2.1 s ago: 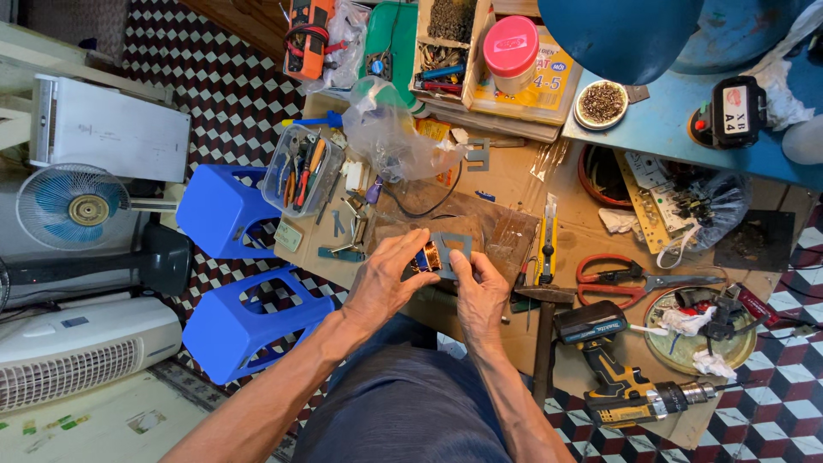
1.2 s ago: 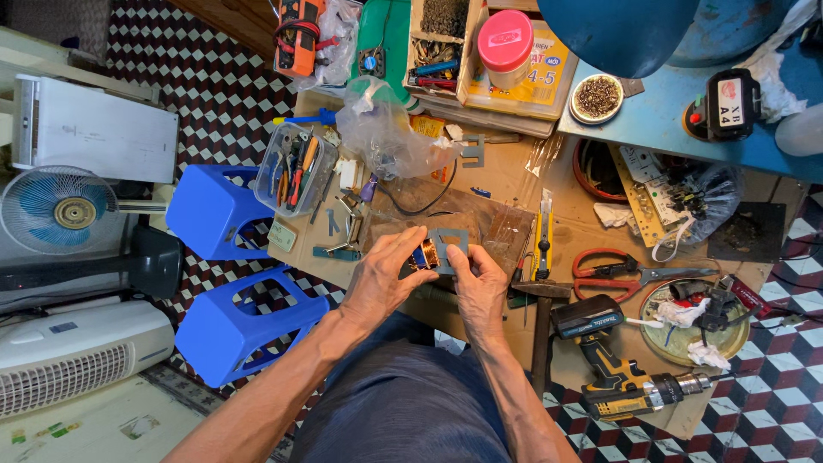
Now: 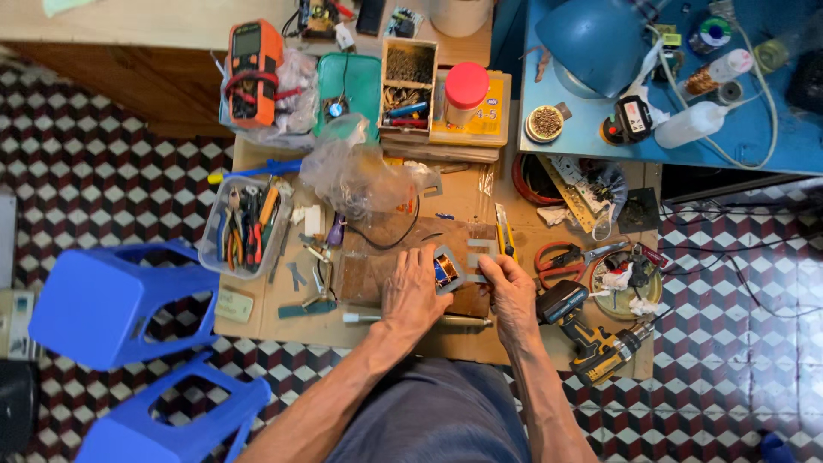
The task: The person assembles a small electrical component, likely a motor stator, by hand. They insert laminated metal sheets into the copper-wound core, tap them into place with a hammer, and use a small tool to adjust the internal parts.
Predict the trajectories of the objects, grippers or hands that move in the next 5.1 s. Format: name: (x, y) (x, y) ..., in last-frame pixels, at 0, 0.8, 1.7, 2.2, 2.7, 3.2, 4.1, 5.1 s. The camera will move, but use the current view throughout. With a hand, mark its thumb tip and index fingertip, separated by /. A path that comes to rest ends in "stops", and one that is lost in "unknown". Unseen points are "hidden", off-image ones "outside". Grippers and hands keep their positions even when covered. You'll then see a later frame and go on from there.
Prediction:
small copper-wound laminated transformer core: (445, 269) (531, 244) (538, 185) (540, 182) (521, 205) (450, 276) stops
gray E-shaped metal lamination sheet: (481, 260) (571, 265) (573, 205) (567, 205) (558, 227) (479, 283) (487, 275) (462, 268)
left hand: (448, 298)/(432, 248) (528, 270)/(526, 221) (540, 215)/(536, 168) (541, 212)/(538, 164) (516, 231)/(516, 180) (457, 300)/(446, 247) (452, 296)/(439, 253) (454, 297)/(442, 258)
right hand: (486, 261)/(479, 265) (577, 275)/(569, 266) (579, 208)/(570, 203) (574, 207)/(563, 206) (567, 229)/(555, 226) (487, 284)/(473, 283) (491, 278)/(485, 275) (469, 269)/(463, 273)

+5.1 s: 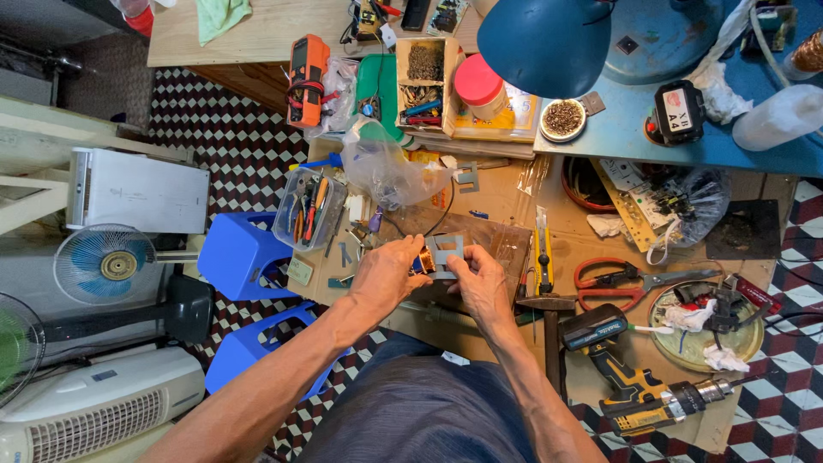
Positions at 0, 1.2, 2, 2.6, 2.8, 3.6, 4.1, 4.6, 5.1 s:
small copper-wound laminated transformer core: (423, 260) (421, 259) (420, 258) (418, 260) (419, 260) (419, 258) (421, 259) (398, 261) (401, 262)
gray E-shaped metal lamination sheet: (446, 255) (446, 256) (443, 255) (442, 258) (440, 256) (437, 253) (462, 252) (498, 300) (473, 326)
left hand: (427, 284)/(419, 242) (428, 282)/(418, 234) (426, 282)/(416, 235) (425, 282)/(416, 235) (425, 283)/(415, 236) (424, 283)/(414, 235) (424, 286)/(415, 239) (408, 291)/(386, 234) (405, 288)/(398, 231)
right hand: (452, 257)/(450, 260) (447, 259)/(445, 268) (444, 259)/(443, 268) (443, 261)/(446, 274) (442, 259)/(446, 273) (440, 255)/(450, 271) (462, 254)/(458, 265) (494, 303)/(489, 305) (471, 339)/(466, 341)

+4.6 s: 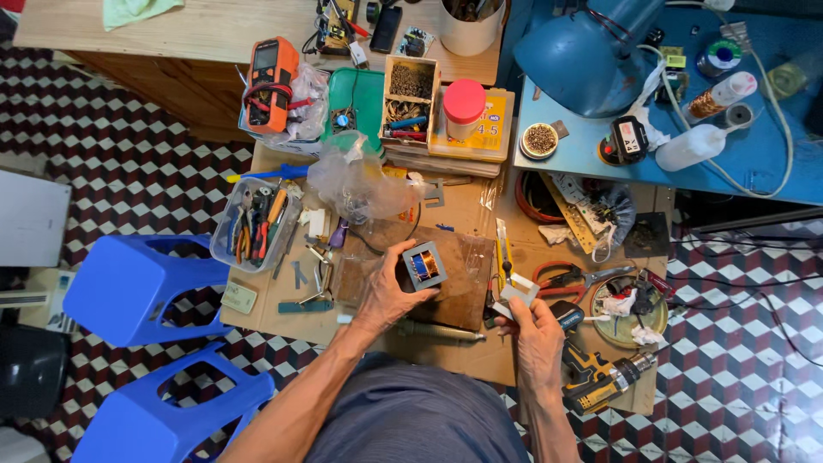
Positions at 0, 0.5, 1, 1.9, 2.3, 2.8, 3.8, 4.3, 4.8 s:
small copper-wound laminated transformer core: (423, 265) (439, 263) (444, 264) (442, 264) (443, 264) (441, 263) (443, 264) stops
gray E-shaped metal lamination sheet: (517, 296) (503, 319) (491, 284) (469, 261) (457, 261) (449, 256) (457, 309) (458, 311) (461, 322)
left hand: (434, 294)/(410, 240) (444, 287)/(436, 234) (448, 284)/(439, 238) (456, 290)/(440, 240) (456, 290)/(441, 241) (455, 288)/(439, 242) (447, 286)/(434, 242) (452, 287)/(452, 234) (451, 291)/(449, 229)
right hand: (516, 298)/(507, 302) (505, 329)/(495, 334) (493, 293)/(497, 277) (475, 275)/(480, 263) (464, 274)/(470, 263) (456, 266)/(461, 255) (474, 308)/(467, 301) (464, 309)/(458, 304) (469, 322)/(473, 303)

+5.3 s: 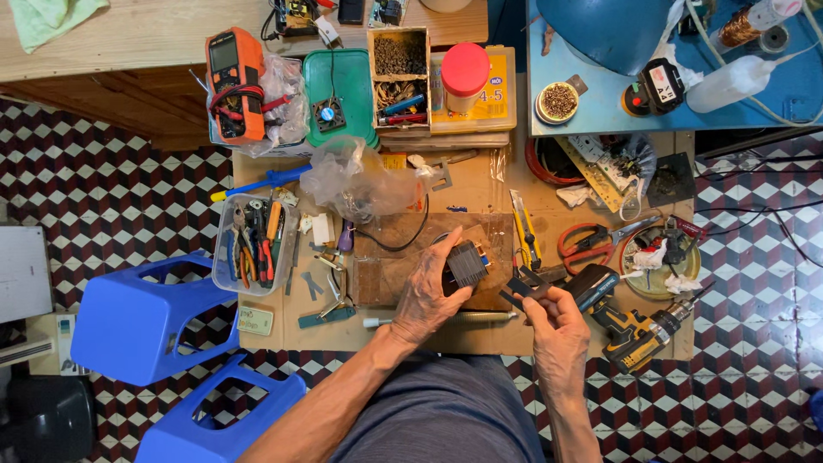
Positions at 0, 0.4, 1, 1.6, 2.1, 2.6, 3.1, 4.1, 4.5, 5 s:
gray E-shaped metal lamination sheet: (525, 289) (517, 285) (504, 291) (502, 292) (500, 291) (503, 296) (501, 293) stops
left hand: (468, 288)/(456, 231) (478, 284)/(453, 240) stops
right hand: (529, 299)/(529, 291) (521, 294)/(524, 288) (506, 302)/(512, 294) (500, 302)/(508, 297) (501, 300)/(507, 296) (501, 298)/(507, 291) (498, 296)/(505, 289) stops

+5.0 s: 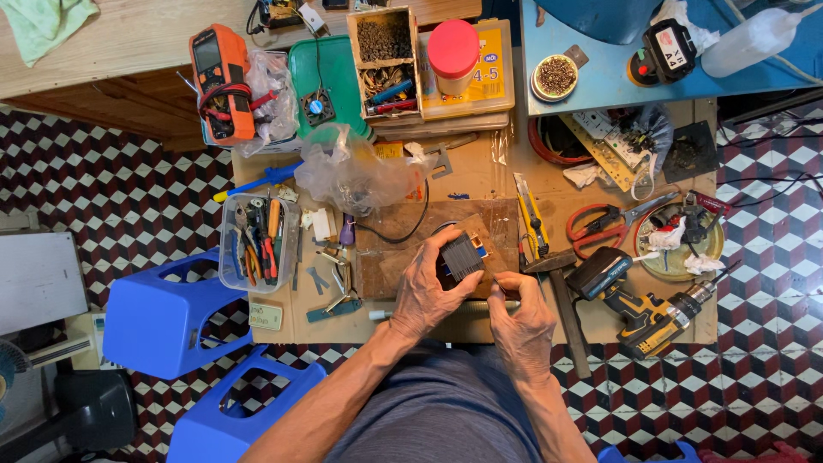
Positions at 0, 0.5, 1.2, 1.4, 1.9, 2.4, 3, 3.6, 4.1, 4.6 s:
gray E-shaped metal lamination sheet: (498, 284) (497, 283) (498, 284) (499, 284) (499, 283) (499, 283) (498, 282) (498, 281) (496, 275) (512, 265)
left hand: (479, 275)/(454, 230) (478, 275)/(455, 230) (480, 275)/(455, 231) (480, 275)/(455, 231) (480, 275)/(455, 231) (480, 276)/(455, 232) (480, 275)/(456, 230) (480, 274)/(456, 230) (481, 274)/(456, 229) (491, 270)/(493, 248)
right hand: (495, 288)/(503, 283) (493, 286)/(502, 281) (496, 288)/(504, 281) (497, 288)/(506, 281) (499, 287)/(507, 281) (498, 288)/(505, 281) (497, 286)/(505, 280) (497, 285)/(505, 279) (500, 285)/(508, 280) (533, 273)/(522, 267)

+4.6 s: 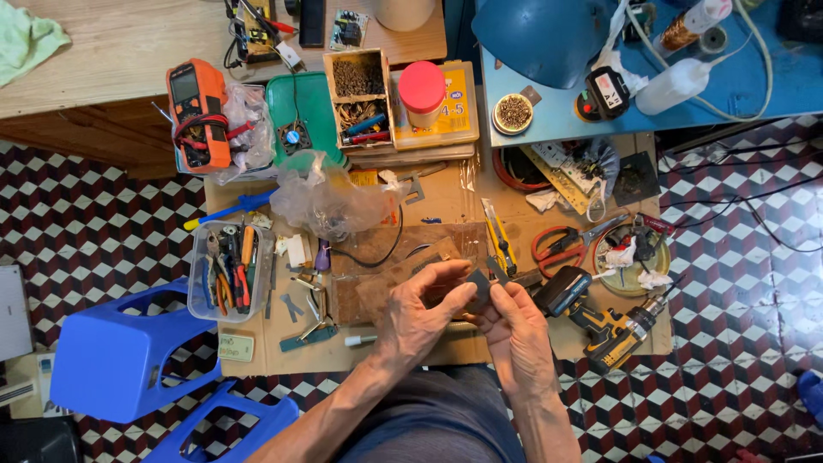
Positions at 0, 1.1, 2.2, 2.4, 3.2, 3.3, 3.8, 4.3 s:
gray E-shaped metal lamination sheet: (484, 283) (452, 188) (456, 178) (456, 178) (454, 179) (455, 182) (460, 215) (545, 230)
left hand: (464, 288)/(465, 268) (447, 184)/(448, 172) (452, 171)/(456, 167) (453, 171)/(455, 166) (452, 190)/(454, 174) (451, 190)/(455, 176) (449, 212)/(460, 205) (419, 250)/(399, 210)
right hand: (503, 291)/(492, 285) (466, 184)/(461, 175) (463, 168)/(463, 167) (463, 168)/(463, 167) (467, 183)/(468, 171) (468, 185)/(469, 176) (473, 213)/(470, 206) (570, 225)/(566, 222)

